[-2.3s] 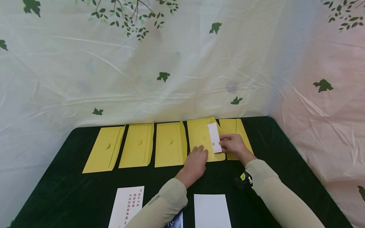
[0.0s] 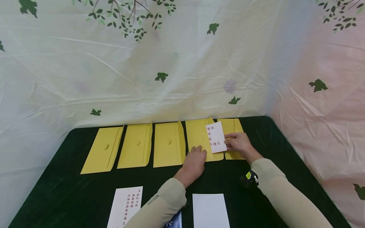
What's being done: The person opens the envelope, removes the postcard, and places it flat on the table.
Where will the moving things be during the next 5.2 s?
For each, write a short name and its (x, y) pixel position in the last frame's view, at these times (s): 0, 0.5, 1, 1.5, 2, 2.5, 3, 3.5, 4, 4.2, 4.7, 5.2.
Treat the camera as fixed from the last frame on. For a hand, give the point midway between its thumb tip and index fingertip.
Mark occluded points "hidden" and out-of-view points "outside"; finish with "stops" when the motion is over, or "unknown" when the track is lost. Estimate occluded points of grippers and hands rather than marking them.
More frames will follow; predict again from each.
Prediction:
white postcard with red Chinese text: (216, 137) (217, 137) (218, 137) (219, 138) (219, 138) (220, 136) (221, 136) (222, 137) (223, 137) (224, 138) (227, 141) (235, 151)
right hand: (225, 138) (226, 138) (228, 138) (230, 138) (231, 138) (231, 137) (232, 137) (234, 137) (235, 138) (236, 139) (240, 142) (248, 154)

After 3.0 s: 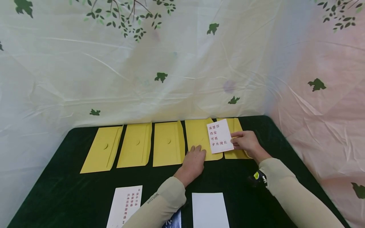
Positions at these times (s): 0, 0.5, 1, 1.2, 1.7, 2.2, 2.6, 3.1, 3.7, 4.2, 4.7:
white postcard with red Chinese text: (220, 136) (222, 137) (222, 137) (224, 138) (227, 140) (234, 150) (243, 170) (253, 196) (261, 203) stops
left hand: (205, 157) (205, 158) (205, 158) (205, 158) (204, 158) (209, 158) (213, 157) (216, 153) (216, 153) (219, 153) (225, 152)
right hand: (232, 137) (234, 137) (234, 138) (235, 139) (239, 142) (247, 154) (258, 173) (268, 200) (280, 207) (275, 196) (265, 171)

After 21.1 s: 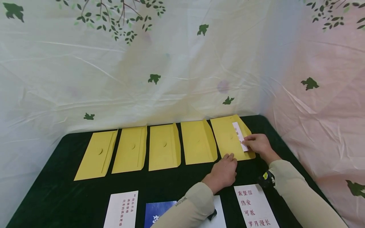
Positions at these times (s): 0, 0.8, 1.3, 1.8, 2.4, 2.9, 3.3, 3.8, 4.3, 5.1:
right hand: (244, 141) (246, 140) (247, 140) (248, 141) (250, 140) (251, 140) (252, 140) (253, 140) (255, 140) (255, 137)

